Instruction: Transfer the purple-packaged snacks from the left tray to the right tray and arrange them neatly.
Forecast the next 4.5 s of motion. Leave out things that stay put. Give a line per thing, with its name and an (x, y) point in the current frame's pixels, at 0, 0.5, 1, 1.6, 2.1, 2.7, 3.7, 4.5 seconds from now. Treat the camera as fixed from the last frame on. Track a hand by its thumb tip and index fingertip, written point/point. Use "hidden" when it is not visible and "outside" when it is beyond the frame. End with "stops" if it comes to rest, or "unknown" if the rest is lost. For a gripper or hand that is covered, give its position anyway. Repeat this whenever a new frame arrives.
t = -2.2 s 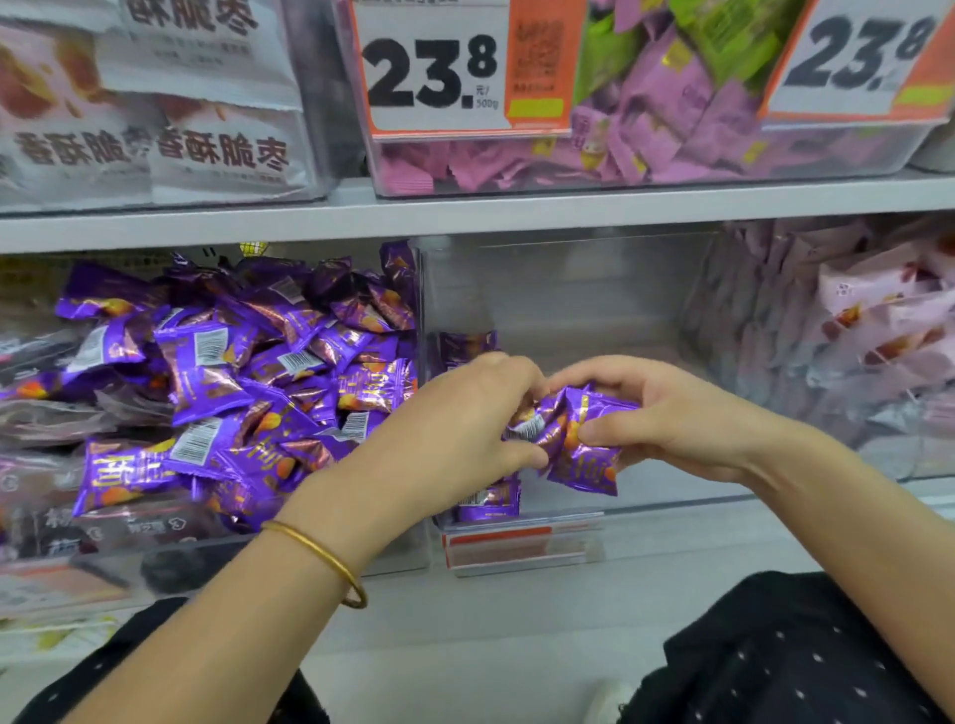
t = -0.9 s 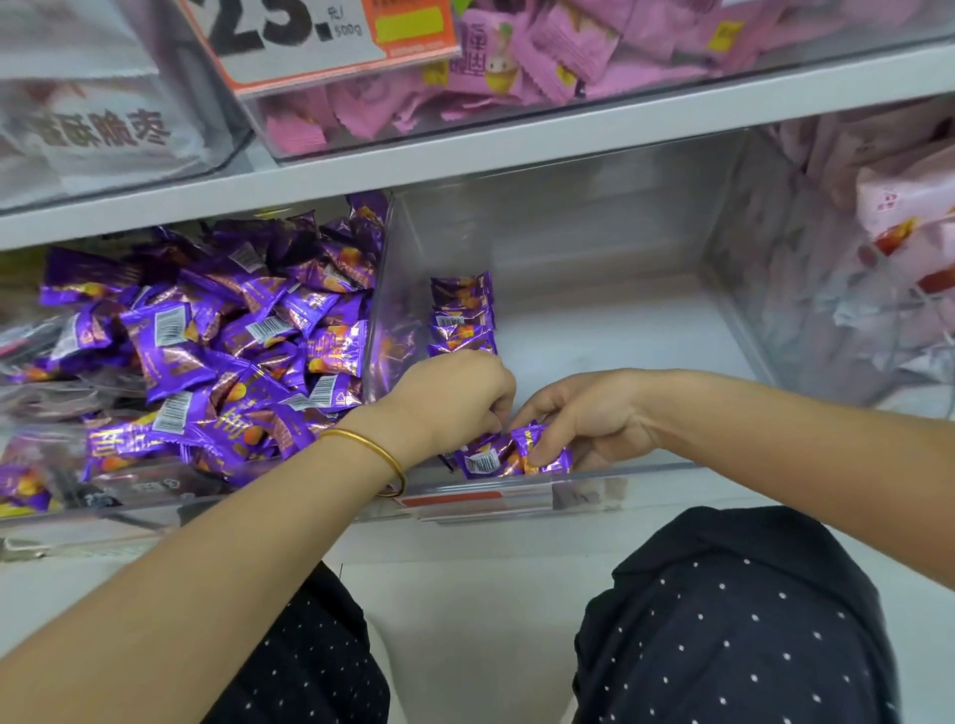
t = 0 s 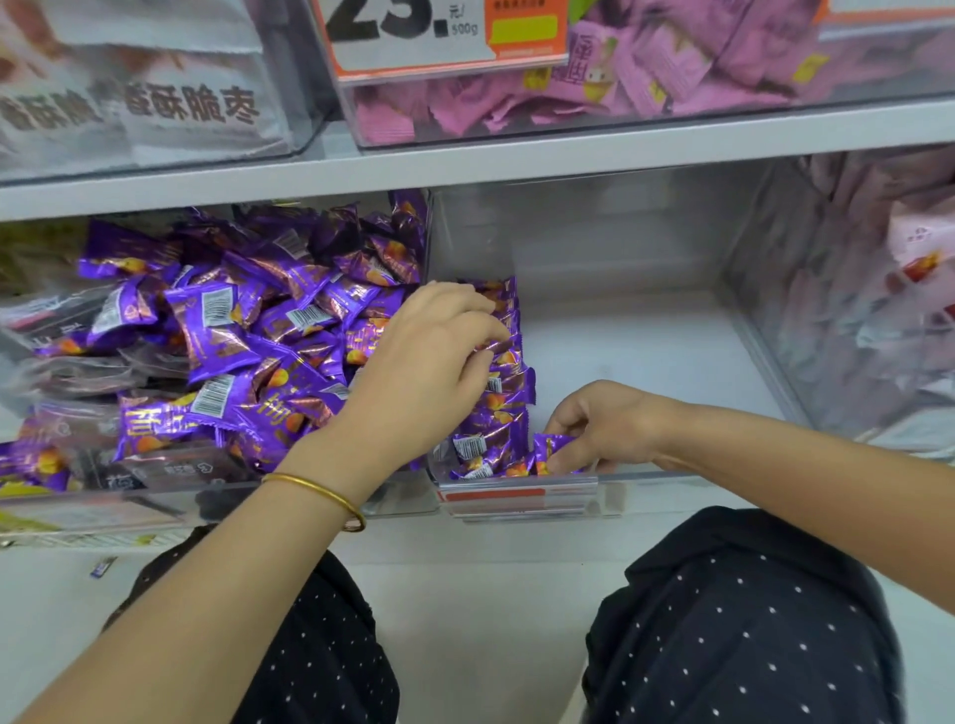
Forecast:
bunch of purple snack packets: (515, 454) (507, 457) (491, 454) (486, 455) (496, 447) (489, 447) (491, 448) (480, 449)
left hand: (476, 352)/(496, 338) (476, 351)/(496, 342) (472, 347)/(496, 336) (468, 350)/(494, 330) (468, 350)/(494, 330) (468, 350)/(492, 331) (437, 320)/(480, 281) (441, 322)/(483, 282)
right hand: (541, 469)/(537, 454) (570, 473)/(568, 458) (561, 468)/(549, 446) (497, 442)/(506, 435) (533, 436)/(546, 437) (497, 430)/(515, 447) (509, 312)/(501, 348) (487, 432)/(481, 424)

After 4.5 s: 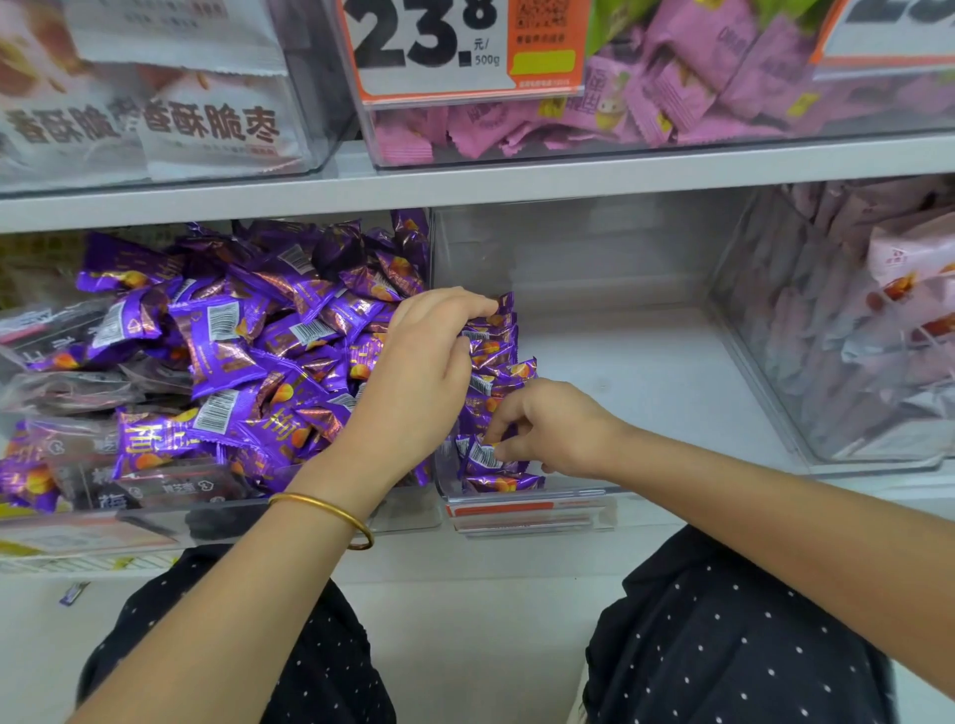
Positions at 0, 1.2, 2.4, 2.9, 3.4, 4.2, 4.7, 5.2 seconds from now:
purple snack packet: (504, 376) (505, 372) (525, 372) (568, 324) (535, 305) (496, 314) hidden hidden
bunch of purple snack packets: hidden hidden hidden hidden hidden hidden (360, 278) (371, 304)
left hand: (448, 337)/(489, 298) (450, 338)/(491, 299) (449, 336)/(489, 297) (523, 398)/(531, 395) (548, 390)/(521, 343) (315, 350)/(343, 315) (345, 307)/(310, 226) (348, 303)/(328, 292)
right hand: (491, 446)/(484, 438) (532, 373)/(541, 379) (533, 366)/(532, 370) (568, 320)/(584, 337) (537, 301)/(564, 283) (355, 303)/(355, 252) (373, 311)/(351, 269) (416, 320)/(406, 239)

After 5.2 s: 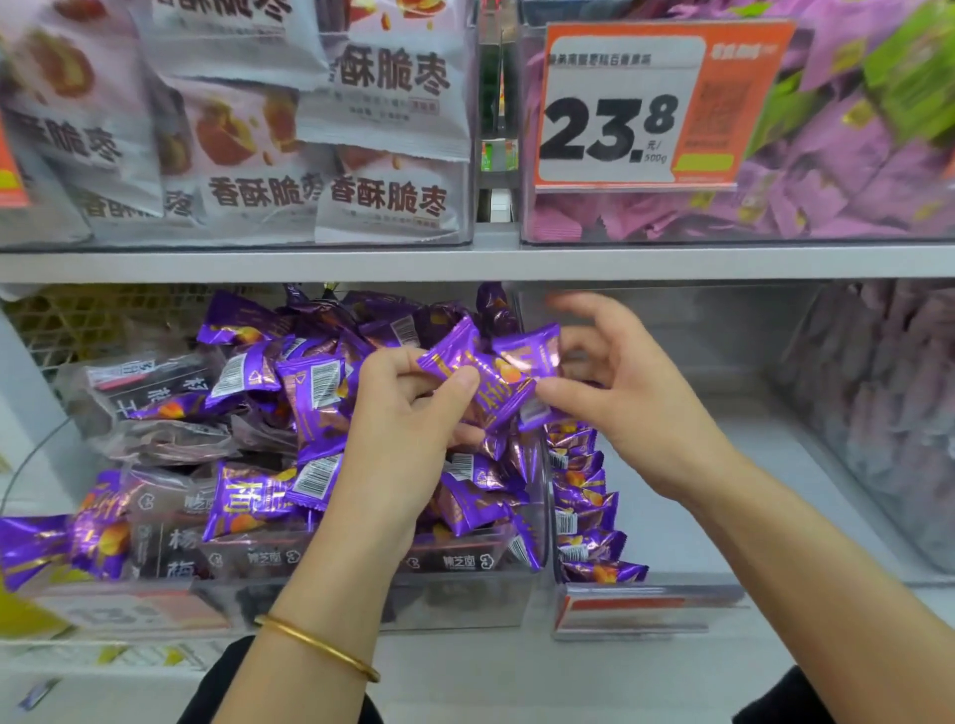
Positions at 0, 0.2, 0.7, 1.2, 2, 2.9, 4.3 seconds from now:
bunch of purple snack packets: (492, 370) (506, 372) (551, 346) (541, 383) (554, 391) (570, 394) (626, 427)
left hand: (471, 367)/(448, 356) (489, 380)/(468, 360) (464, 388)/(471, 334) (488, 429)/(475, 391) (496, 437)/(507, 408) (493, 299)/(558, 331) (627, 451)/(587, 404)
right hand: (533, 389)/(540, 309) (542, 363)/(539, 334) (556, 377)/(555, 321) (555, 380)/(539, 350) (555, 390)/(550, 377) (614, 446)/(572, 373) (614, 442)/(622, 402)

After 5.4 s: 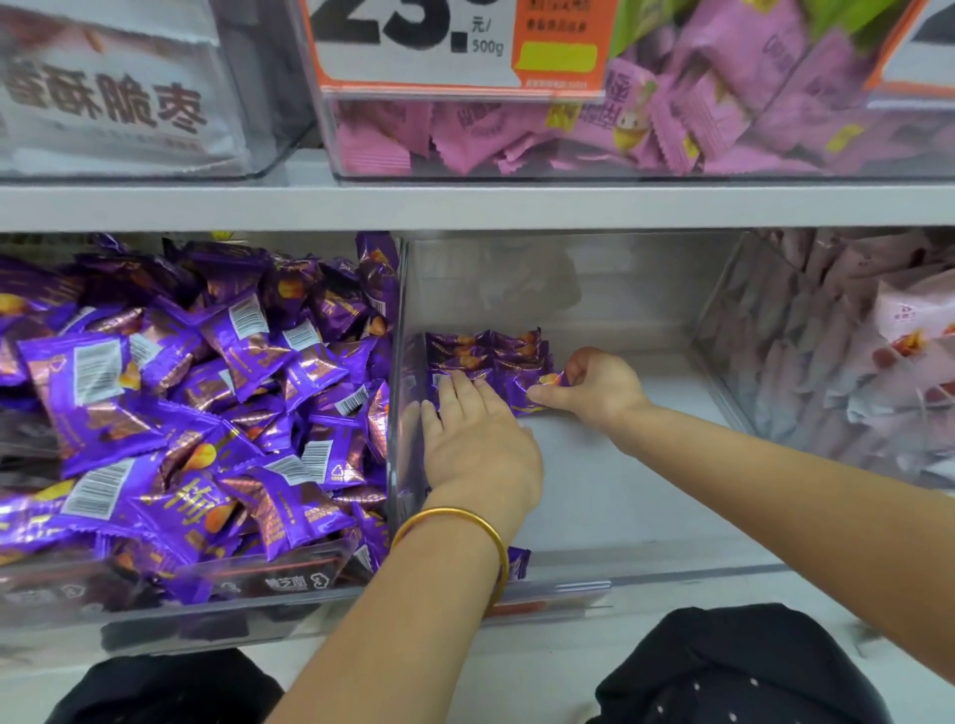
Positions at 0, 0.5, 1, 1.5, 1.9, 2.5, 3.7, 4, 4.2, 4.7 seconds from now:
bunch of purple snack packets: hidden hidden hidden hidden (248, 325) (214, 345) (539, 420) stops
left hand: (512, 414)/(471, 363) (510, 420)/(472, 367) (525, 411)/(478, 359) (237, 408)/(261, 352) (149, 384)/(79, 311) (199, 370)/(161, 311) (437, 349)/(462, 317) stops
right hand: (525, 390)/(572, 385) (512, 397)/(546, 377) (514, 402)/(536, 396) (376, 362)/(344, 323) (222, 330)/(311, 301) (246, 342)/(228, 309) (533, 441)/(537, 390) (542, 432)/(514, 391) (532, 432)/(519, 385) (573, 397)/(574, 337)

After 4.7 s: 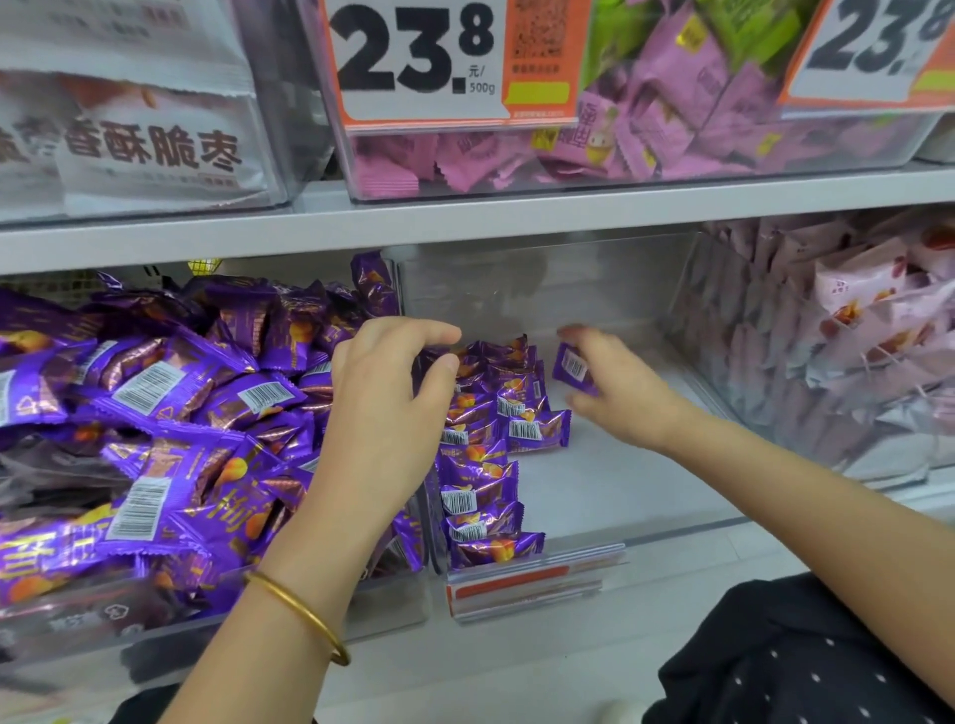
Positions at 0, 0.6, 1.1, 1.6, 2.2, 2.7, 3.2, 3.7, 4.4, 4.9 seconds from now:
bunch of purple snack packets: hidden hidden hidden hidden hidden (209, 462) (257, 443) (238, 396) (278, 394) (284, 383)
left hand: (441, 351)/(459, 325) (442, 352)/(461, 325) (441, 350)/(463, 327) (441, 349)/(460, 325) (295, 339)/(322, 295) (140, 450)/(140, 408) (188, 450)/(178, 384) (231, 405)/(186, 356) (222, 384)/(211, 348) (297, 431)/(221, 343)
right hand: (565, 393)/(559, 338) (555, 459)/(549, 415) (544, 455)/(565, 393) (540, 449)/(551, 402) (459, 382)/(449, 356) (202, 562)/(240, 430) (237, 496)/(236, 408) (201, 454)/(238, 326) (290, 298)/(286, 317) (287, 273)/(276, 345)

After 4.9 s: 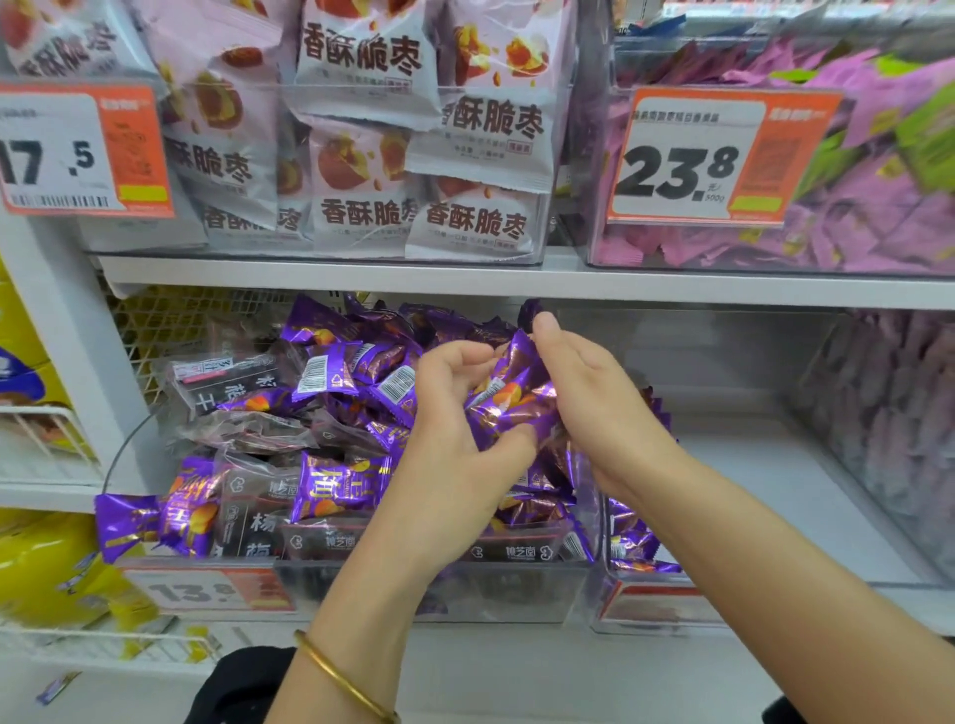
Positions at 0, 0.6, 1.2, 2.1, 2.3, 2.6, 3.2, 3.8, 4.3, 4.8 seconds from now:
bunch of purple snack packets: (512, 391) (657, 400) (709, 514) (698, 552) (698, 551) (693, 545) (697, 543) (688, 533) (677, 528) (674, 531)
left hand: (531, 427)/(503, 354) (666, 438)/(646, 319) (643, 421)/(670, 393) (643, 420)/(663, 396) (637, 420)/(663, 394) (639, 418)/(661, 396) (644, 419)/(660, 396) (638, 417)/(660, 395) (646, 419)/(662, 398) (635, 419)/(660, 396)
right hand: (535, 311)/(504, 362) (652, 377)/(647, 368) (691, 496)/(701, 492) (686, 529)/(703, 499) (682, 553)/(708, 507) (670, 540)/(713, 508) (712, 568)/(735, 536) (689, 553)/(708, 531) (673, 547)/(693, 521) (686, 544)/(700, 528)

